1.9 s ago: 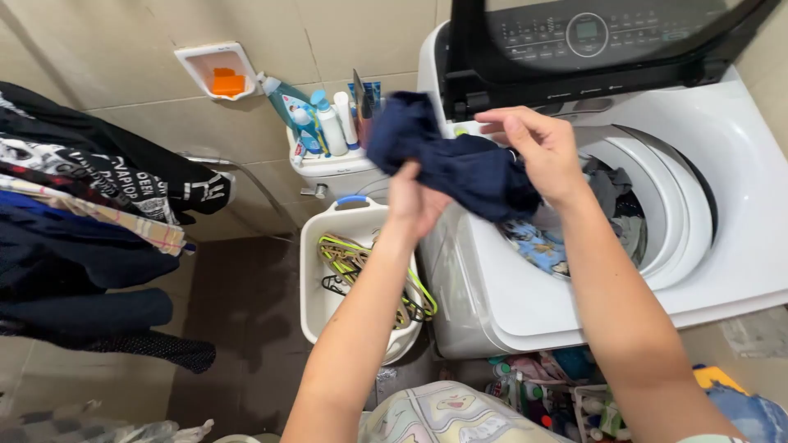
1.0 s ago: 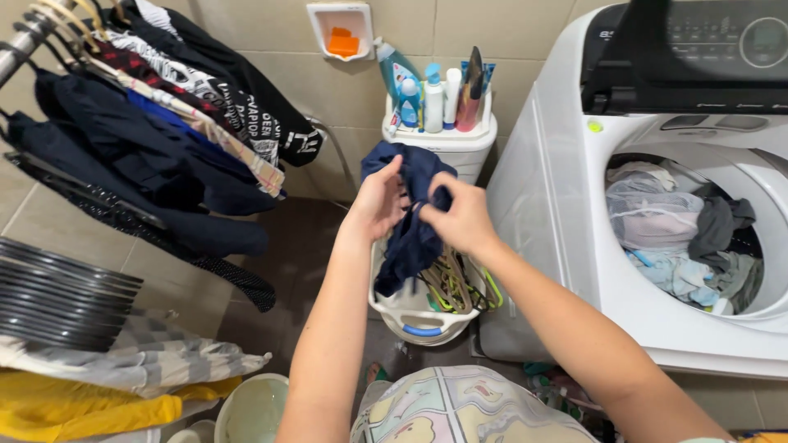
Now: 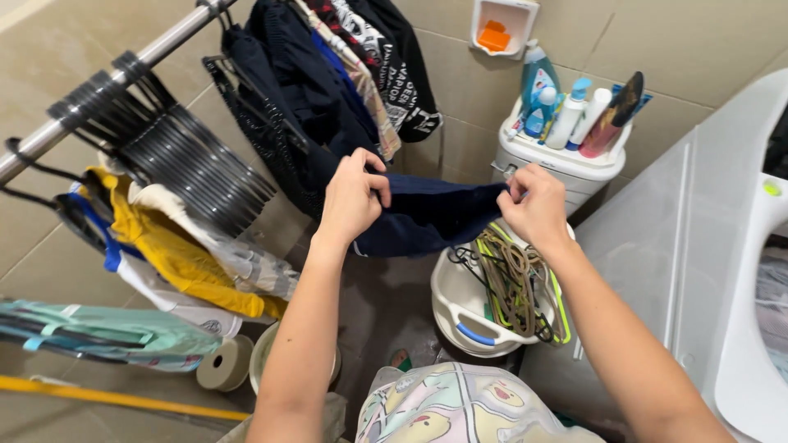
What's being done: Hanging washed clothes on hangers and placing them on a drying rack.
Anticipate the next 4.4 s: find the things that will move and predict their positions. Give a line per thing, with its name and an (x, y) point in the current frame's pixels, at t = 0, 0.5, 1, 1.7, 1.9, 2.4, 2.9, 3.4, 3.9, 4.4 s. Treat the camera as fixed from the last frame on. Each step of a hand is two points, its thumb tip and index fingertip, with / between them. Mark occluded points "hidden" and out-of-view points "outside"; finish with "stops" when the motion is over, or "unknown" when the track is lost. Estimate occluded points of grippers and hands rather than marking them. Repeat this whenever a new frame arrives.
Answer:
navy blue shorts: (428, 215) (368, 227) (301, 257) (317, 239) (330, 220) (404, 237) (474, 250) (546, 251) (655, 232) (651, 225)
black plastic hanger: hidden hidden (216, 126) (226, 66) (283, 34) (521, 133) (508, 222) (587, 243) (691, 196) (705, 178)
left hand: (376, 201)/(392, 204) (298, 209)/(326, 184) (272, 228)/(311, 208) (277, 214)/(314, 185) (292, 203)/(329, 166) (370, 199)/(407, 161) (465, 216)/(509, 192) (489, 214)/(527, 189) (572, 231)/(655, 225) (594, 178)/(595, 173)
right hand: (507, 195)/(518, 199) (448, 180)/(430, 185) (241, 142)/(239, 132) (276, 94)/(272, 89) (343, 72)/(339, 80) (447, 176)/(456, 171) (499, 250)/(498, 245) (632, 270)/(623, 264) (677, 235)/(695, 195) (720, 235)/(762, 190)

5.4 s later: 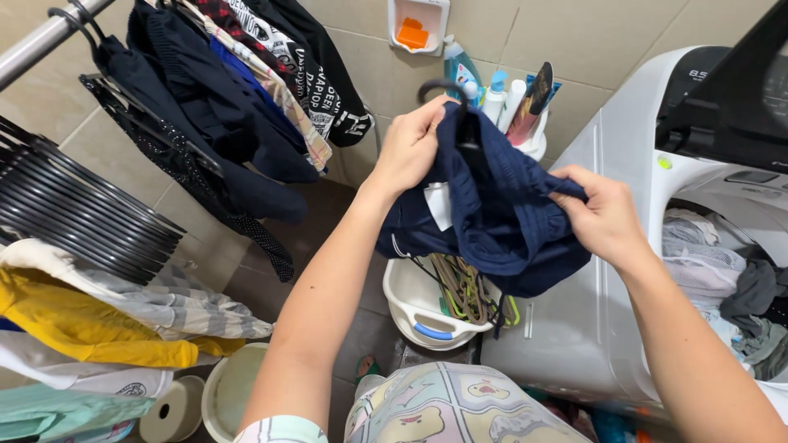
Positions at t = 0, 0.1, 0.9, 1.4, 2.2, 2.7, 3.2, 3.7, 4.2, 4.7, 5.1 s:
navy blue shorts: (492, 209) (492, 205) (501, 176) (518, 164) (490, 124) (524, 158) (478, 163) (443, 144) (413, 157) (315, 164) (309, 176)
black plastic hanger: (463, 123) (481, 131) (492, 117) (519, 75) (588, 56) (534, 100) (488, 105) (450, 86) (417, 92) (291, 94) (265, 121)
dark navy garment on a hanger: (209, 98) (209, 98) (209, 98) (209, 98) (209, 98) (209, 98) (209, 98) (209, 98) (209, 98) (209, 98) (188, 62)
left hand: (446, 117)/(455, 112) (431, 126)/(426, 143) (432, 134)/(437, 114) (436, 139)/(463, 104) (565, 297)/(568, 213) (428, 138)/(408, 89) (387, 133)/(397, 120) (342, 96)/(345, 92) (264, 113)/(277, 99) (209, 138)/(165, 81) (197, 120)/(156, 64)
right hand: (554, 195)/(547, 181) (564, 189)/(562, 181) (603, 166)/(604, 152) (592, 157)/(593, 158) (616, 153)/(594, 142) (601, 184)/(572, 162) (594, 148)/(590, 137) (516, 137)/(508, 113) (485, 148)/(478, 143) (367, 156)/(370, 141) (340, 161)/(339, 149)

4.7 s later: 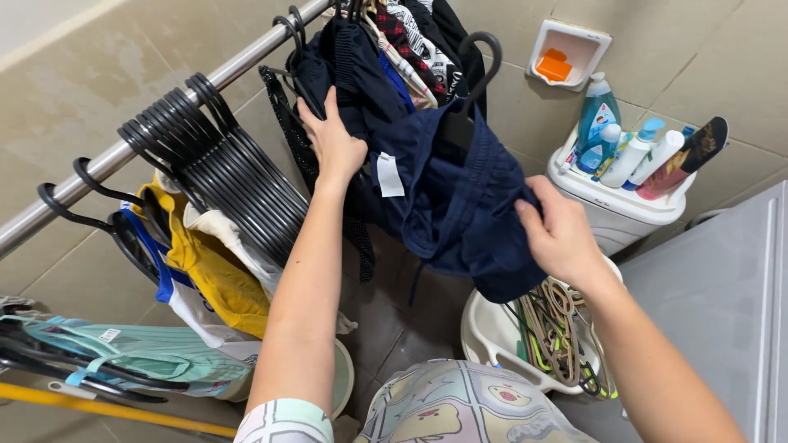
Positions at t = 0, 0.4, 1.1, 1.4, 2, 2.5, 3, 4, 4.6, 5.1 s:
navy blue shorts: (458, 197) (445, 206) (451, 150) (367, 68) (367, 106) stops
black plastic hanger: (458, 127) (422, 146) (443, 88) outside hidden hidden hidden hidden hidden hidden
light blue cartoon-print shirt: hidden hidden hidden hidden hidden hidden outside (785, 415) outside (675, 298)
dark navy garment on a hanger: (357, 74) (357, 74) (327, 72) (318, 81) (335, 120) stops
left hand: (351, 144)/(332, 87) (350, 128)/(337, 73) (350, 148)/(352, 137) (354, 158)/(361, 146) (391, 135)/(395, 126) (635, 278)/(659, 277) outside outside (778, 237)/outside (630, 281)/(624, 246)
right hand: (519, 205)/(523, 189) (485, 201)/(485, 188) (500, 159)/(503, 142) (390, 89)/(392, 75) (404, 120)/(414, 88) (692, 303)/(687, 292) outside outside outside (711, 283)/(694, 271)

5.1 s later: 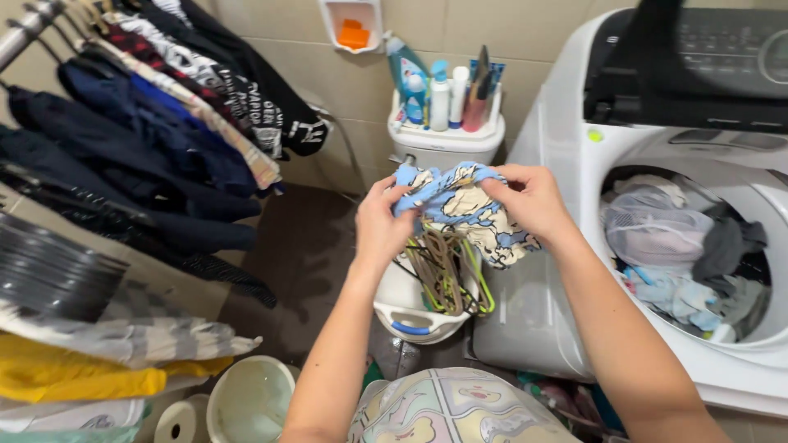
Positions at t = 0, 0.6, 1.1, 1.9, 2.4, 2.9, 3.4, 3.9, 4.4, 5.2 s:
light blue cartoon-print shirt: (465, 207) (361, 224) (417, 278) (349, 280) (345, 243) (356, 229) (297, 287) (213, 287) (208, 303) (235, 275)
black plastic hanger: hidden hidden hidden hidden hidden hidden hidden hidden (69, 201) (283, 190)
left hand: (425, 208)/(411, 179) (284, 184)/(284, 175) (407, 378)/(440, 359) (358, 238)/(361, 228) (281, 229)/(293, 214) (305, 286)/(323, 272) (215, 263)/(232, 244) (190, 283)/(194, 258) (167, 294)/(180, 266) (213, 252)/(228, 231)
right hand: (486, 183)/(477, 176) (452, 181)/(459, 175) (468, 203)/(418, 213) (391, 224)/(392, 211) (414, 221)/(382, 221) (427, 241)/(415, 241) (344, 230)/(347, 221) (148, 223)/(152, 222) (104, 219)/(105, 205) (310, 225)/(309, 213)

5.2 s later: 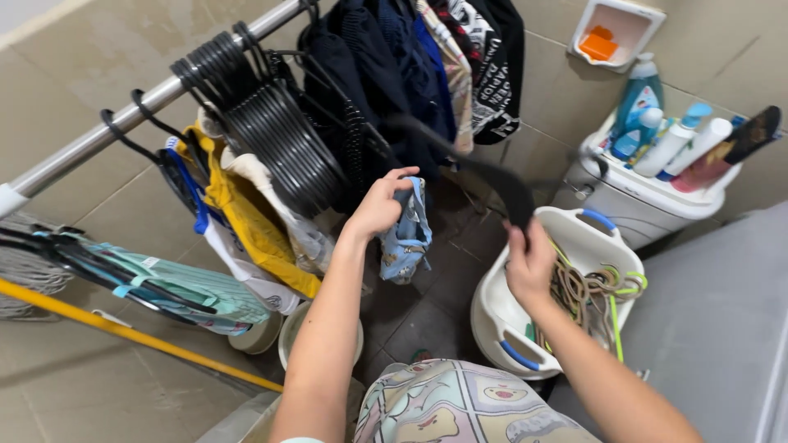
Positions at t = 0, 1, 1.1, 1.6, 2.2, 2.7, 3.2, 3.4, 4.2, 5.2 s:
light blue cartoon-print shirt: (406, 236) (568, 283) (566, 275) (583, 283) (648, 306) (625, 300) (558, 286) (486, 293) (271, 320) (232, 241)
black plastic hanger: (505, 185) (655, 217) (623, 201) (655, 241) (668, 213) (615, 222) (570, 235) (488, 238) (162, 211) (158, 168)
left hand: (400, 208)/(422, 195) (593, 213)/(600, 198) (569, 197)/(575, 183) (590, 226)/(593, 216) (635, 240)/(661, 234) (626, 256)/(618, 253) (451, 216)/(461, 204) (392, 228)/(396, 218) (196, 247)/(183, 236) (387, 271)/(381, 259)
right hand: (515, 229)/(516, 217) (593, 298)/(604, 269) (623, 304)/(629, 274) (679, 302)/(674, 281) (722, 276)/(722, 264) (687, 276)/(684, 259) (711, 291)/(685, 259) (579, 296)/(557, 275) (262, 280)/(265, 264) (397, 252)/(387, 242)

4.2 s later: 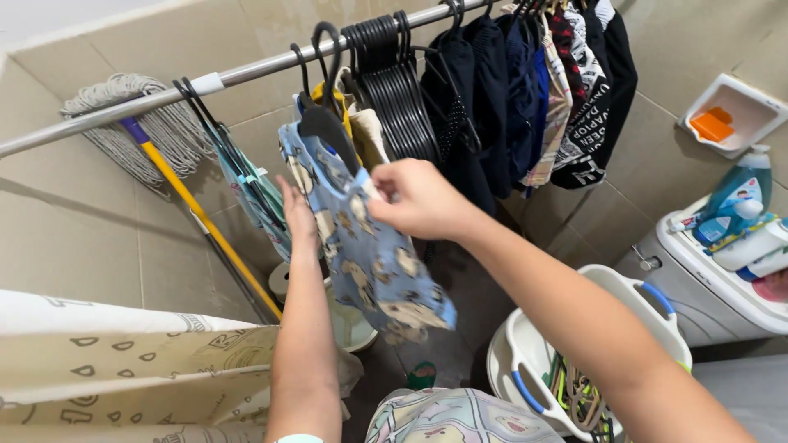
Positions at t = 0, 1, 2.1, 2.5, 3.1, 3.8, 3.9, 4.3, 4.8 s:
light blue cartoon-print shirt: (363, 240) (360, 168) hidden hidden hidden hidden hidden hidden hidden
black plastic hanger: (326, 127) (338, 95) hidden hidden hidden hidden hidden hidden hidden
left hand: (301, 185)/(294, 175) (459, 247)/(457, 236) outside outside outside outside outside outside outside
right hand: (371, 205)/(374, 198) (478, 229)/(473, 218) outside outside outside outside outside outside outside

